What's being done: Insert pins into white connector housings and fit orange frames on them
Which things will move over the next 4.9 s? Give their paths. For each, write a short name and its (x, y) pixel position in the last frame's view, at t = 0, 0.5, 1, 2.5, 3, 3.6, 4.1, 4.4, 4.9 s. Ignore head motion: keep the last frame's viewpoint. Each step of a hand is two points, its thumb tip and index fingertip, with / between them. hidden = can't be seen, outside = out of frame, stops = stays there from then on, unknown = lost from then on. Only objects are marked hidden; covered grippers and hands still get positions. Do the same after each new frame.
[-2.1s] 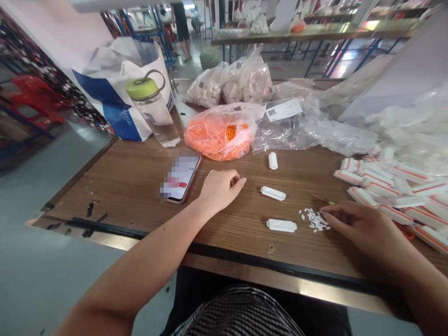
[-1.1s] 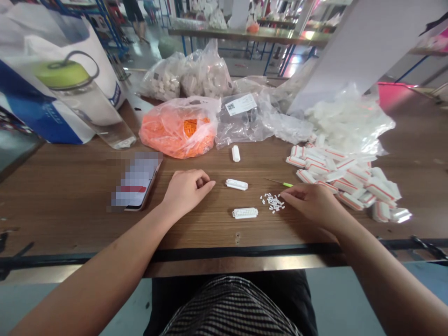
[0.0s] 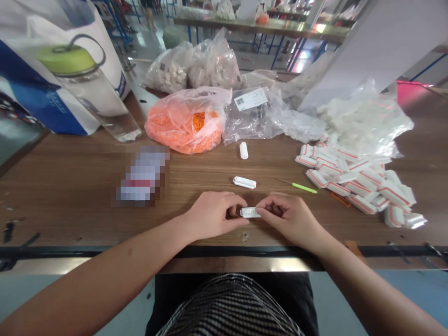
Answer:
right hand: (259, 209)/(258, 214) (262, 211)/(256, 215) (286, 197)/(279, 198) (278, 203)/(278, 209) (257, 210)/(256, 216) (289, 200)/(284, 200) (287, 193)/(284, 199) (285, 192)/(286, 198) (262, 201)/(262, 207)

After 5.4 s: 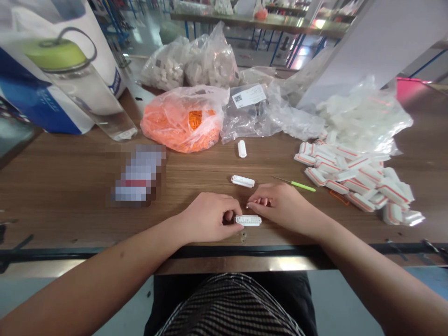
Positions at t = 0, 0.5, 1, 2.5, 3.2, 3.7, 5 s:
right hand: (251, 203)/(251, 210) (259, 195)/(258, 202) (255, 201)/(257, 207) (256, 219)/(252, 221) (292, 204)/(291, 211) stops

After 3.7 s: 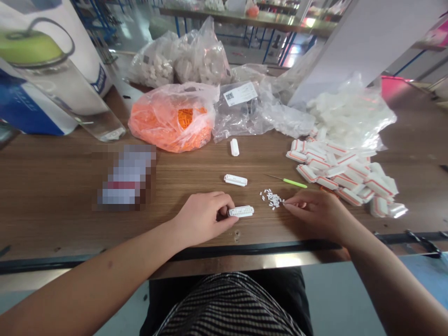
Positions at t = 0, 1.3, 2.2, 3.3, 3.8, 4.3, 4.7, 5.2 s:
right hand: (287, 203)/(285, 209) (288, 202)/(285, 206) (248, 207)/(248, 215) (273, 202)/(265, 199) (288, 200)/(285, 204) (291, 199)/(287, 200) (293, 200)/(293, 206) (294, 199)/(292, 203)

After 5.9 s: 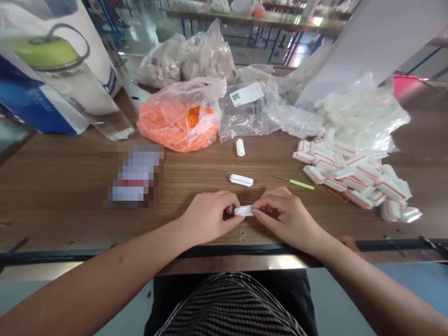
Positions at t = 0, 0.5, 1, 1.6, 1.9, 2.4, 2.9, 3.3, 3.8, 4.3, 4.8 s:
right hand: (254, 208)/(254, 215) (253, 209)/(250, 216) (255, 215)/(247, 215) (263, 212)/(249, 210) (294, 192)/(290, 194) (295, 198)/(290, 201) (297, 195)/(291, 197) (296, 197)/(294, 200) (254, 205)/(255, 212) (257, 206)/(255, 213) (269, 202)/(264, 208)

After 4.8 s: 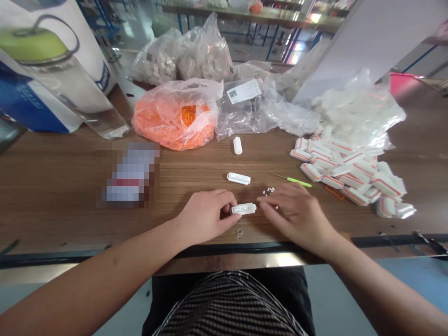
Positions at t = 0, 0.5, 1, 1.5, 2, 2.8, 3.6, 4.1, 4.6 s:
right hand: (267, 200)/(262, 206) (289, 196)/(285, 201) (290, 192)/(286, 193) (289, 192)/(287, 199) (252, 204)/(253, 213) (254, 209)/(249, 212) (280, 194)/(276, 195) (277, 191)/(278, 196) (254, 202)/(254, 209)

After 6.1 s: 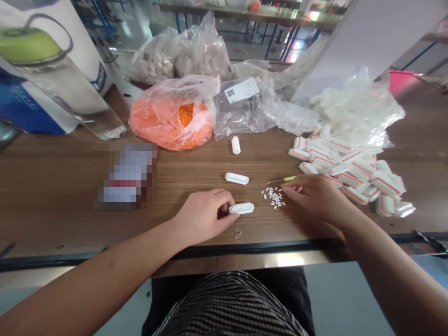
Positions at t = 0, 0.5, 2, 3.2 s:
right hand: (285, 189)/(282, 193) (276, 191)/(275, 195) (279, 186)/(280, 193) (252, 203)/(254, 211)

